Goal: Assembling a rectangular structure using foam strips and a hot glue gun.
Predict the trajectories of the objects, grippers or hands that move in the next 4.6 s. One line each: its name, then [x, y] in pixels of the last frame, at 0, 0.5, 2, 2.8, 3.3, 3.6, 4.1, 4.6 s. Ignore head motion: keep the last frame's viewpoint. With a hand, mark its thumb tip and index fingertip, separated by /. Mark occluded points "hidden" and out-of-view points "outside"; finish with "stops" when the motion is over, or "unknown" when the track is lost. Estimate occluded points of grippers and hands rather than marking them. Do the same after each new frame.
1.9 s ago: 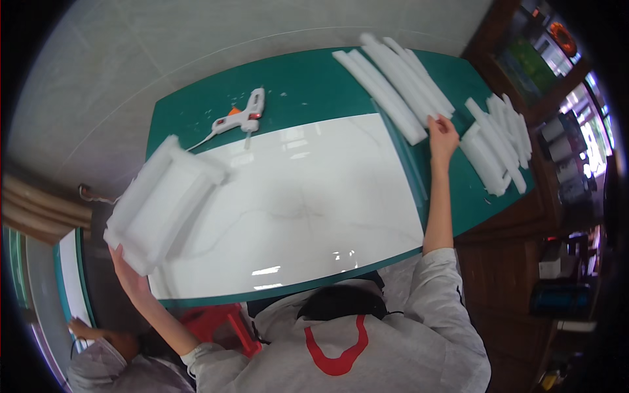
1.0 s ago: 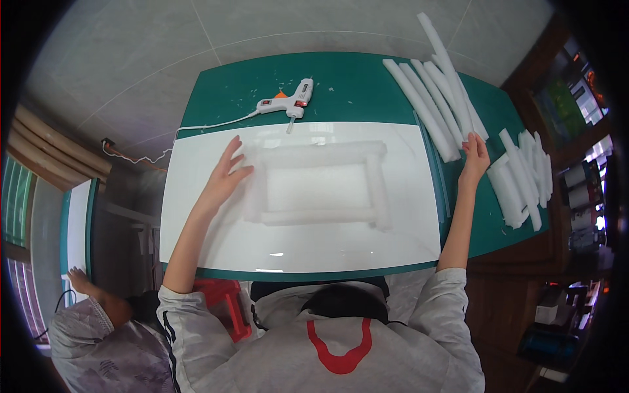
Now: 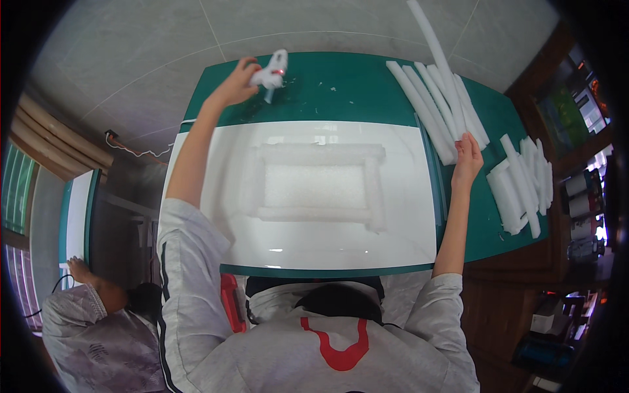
white hot glue gun: [269, 75] [195, 194] [195, 189] [336, 136] [339, 150] [338, 149] [337, 151] [322, 140]
long white foam strip: [443, 67] [435, 77] [435, 84] [426, 90] stops
left hand: [254, 89]/[261, 72] [195, 208]/[190, 195] [195, 204]/[189, 199] [325, 156]/[319, 138] [327, 170]/[324, 151] [330, 169]/[321, 148] [329, 170]/[319, 150] [313, 160]/[307, 143]
right hand: [463, 136]/[464, 132] [457, 136]/[456, 132] [456, 136]/[454, 132] [448, 132]/[441, 131] unknown

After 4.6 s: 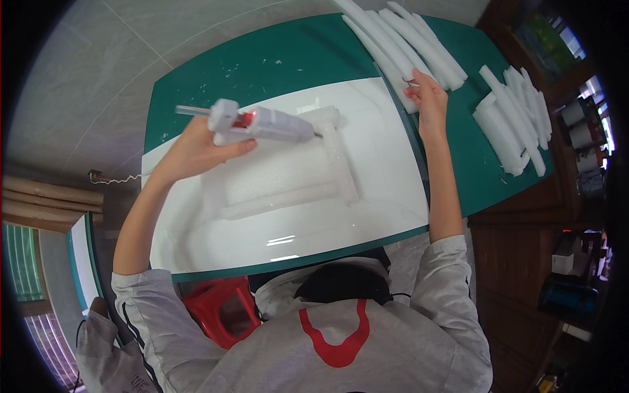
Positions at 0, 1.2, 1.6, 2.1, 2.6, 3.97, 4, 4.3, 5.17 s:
white hot glue gun: [258, 124] [213, 98] [218, 100] [207, 107] stops
long white foam strip: [379, 35] [273, 162] [273, 162] [272, 162] [265, 161] [269, 160] stops
left hand: [253, 148]/[247, 130] [208, 110]/[207, 93] [211, 113]/[213, 96] [180, 162]/[179, 155] [198, 182]/[190, 169] [201, 182]/[212, 182] stops
right hand: [416, 73]/[408, 74] [373, 157]/[363, 137] [372, 153]/[361, 134] [373, 153]/[361, 134] [366, 150]/[355, 133] [356, 141]/[356, 128] [357, 141]/[357, 128] [356, 141]/[356, 128] [352, 143]/[369, 119]

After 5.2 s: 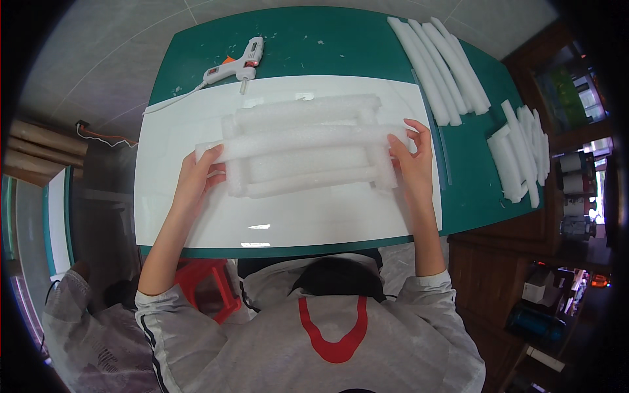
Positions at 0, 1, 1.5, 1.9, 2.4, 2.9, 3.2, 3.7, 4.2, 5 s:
rectangular white foam frame: [306, 152] [306, 152] [306, 152] [306, 152] [306, 152] [306, 152] [306, 152] [307, 147] [381, 156] [513, 177]
long white foam strip: [302, 138] [301, 137] [301, 139] [300, 137] [300, 139] [302, 138] [303, 138] [305, 133] [378, 136] [515, 170]
left hand: [218, 146]/[224, 149] [219, 146]/[226, 146] [218, 147]/[224, 145] [220, 145]/[228, 144] [216, 143]/[224, 144] [225, 145]/[225, 144] [220, 143]/[223, 145] [214, 187]/[229, 168] [264, 162]/[274, 140] [153, 154]/[160, 141]
right hand: [389, 140]/[406, 121] [389, 139]/[402, 124] [389, 137]/[403, 127] [390, 133]/[400, 120] [394, 135]/[394, 123] [385, 134]/[393, 121] [388, 135]/[398, 122] [401, 175]/[388, 166] [436, 202]/[412, 186] [484, 224]/[481, 205]

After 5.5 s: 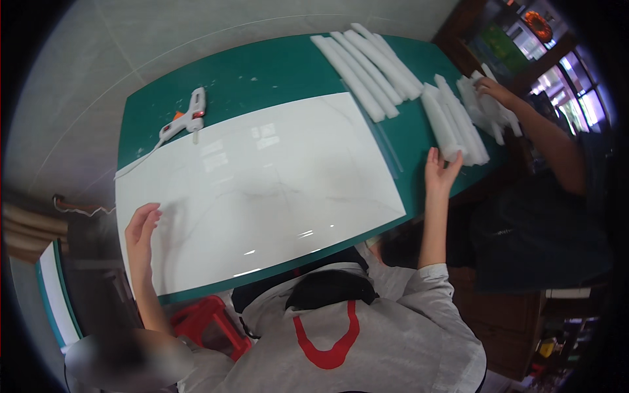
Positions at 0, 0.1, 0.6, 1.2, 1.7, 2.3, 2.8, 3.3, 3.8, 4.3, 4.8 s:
rectangular white foam frame: [453, 122] [454, 120] [480, 103] [480, 103] [480, 103] [480, 103] [480, 103] [480, 103] hidden hidden hidden
white hot glue gun: [188, 118] [188, 118] [188, 118] [188, 118] [195, 116] [230, 106] [238, 102] stops
left hand: [154, 213]/[158, 206] [156, 210]/[160, 204] [168, 207]/[175, 202] [168, 160]/[163, 145] [176, 136]/[170, 123] [207, 120]/[204, 111] [221, 120]/[212, 106] [208, 123]/[203, 110] [212, 173]/[211, 172] [185, 174]/[194, 191] [190, 185]/[196, 183]
right hand: [461, 153]/[450, 150] [470, 153]/[456, 150] [456, 184]/[447, 182] [319, 141]/[315, 134] [316, 149]/[311, 148] [315, 147]/[310, 147] [315, 147]/[310, 148] [314, 148]/[309, 147] [317, 148]/[312, 147] [319, 146]/[315, 148] [323, 150]/[318, 149]

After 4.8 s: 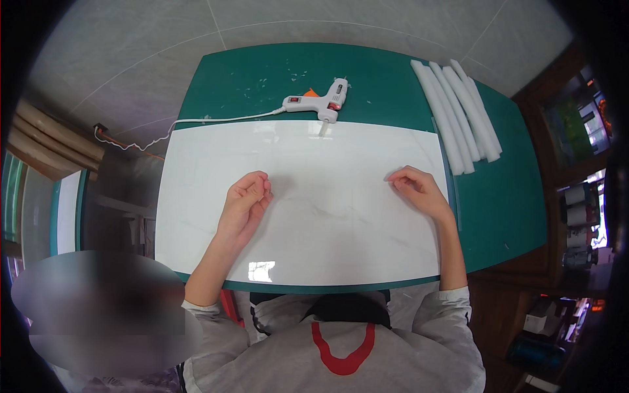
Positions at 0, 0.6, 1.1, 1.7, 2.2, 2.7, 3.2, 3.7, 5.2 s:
bunch of long white foam strips: [479, 110] [479, 110] [479, 110] [479, 110] [484, 107] [488, 95] [460, 114] stops
short white foam strip: hidden hidden hidden hidden [510, 145] [510, 145] [507, 145] [482, 124] [516, 125]
left hand: [258, 180]/[264, 179] [252, 185]/[261, 178] [261, 184]/[256, 159] [271, 193]/[269, 169] [270, 189]/[271, 170] [266, 189]/[268, 170] [264, 189]/[267, 169] unknown
right hand: [397, 185]/[392, 181] [395, 184]/[390, 184] [396, 184]/[390, 182] [480, 142]/[499, 124] [488, 151]/[498, 131] [486, 139]/[499, 129] [488, 142]/[500, 142] [490, 156]/[492, 140] [508, 159]/[502, 153]

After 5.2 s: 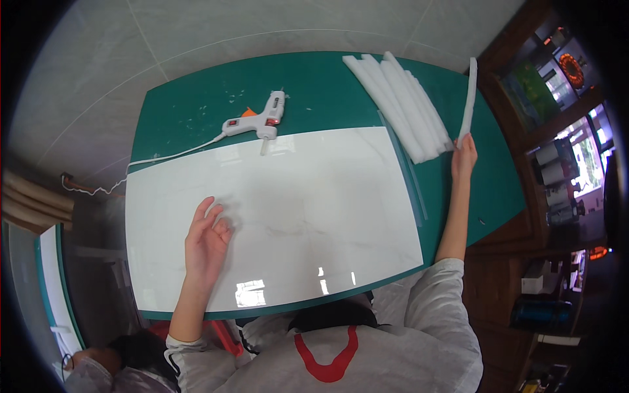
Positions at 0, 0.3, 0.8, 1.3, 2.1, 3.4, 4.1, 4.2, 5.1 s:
short white foam strip: [471, 99] [462, 112] [457, 115] [456, 117] [455, 116] [456, 123] [456, 133] [456, 133] [454, 128]
right hand: [468, 135]/[460, 131] [468, 144]/[468, 141] [464, 144]/[463, 145] [460, 145]/[463, 150] [454, 144]/[458, 146] [462, 147]/[463, 144] [462, 155]/[466, 154] stops

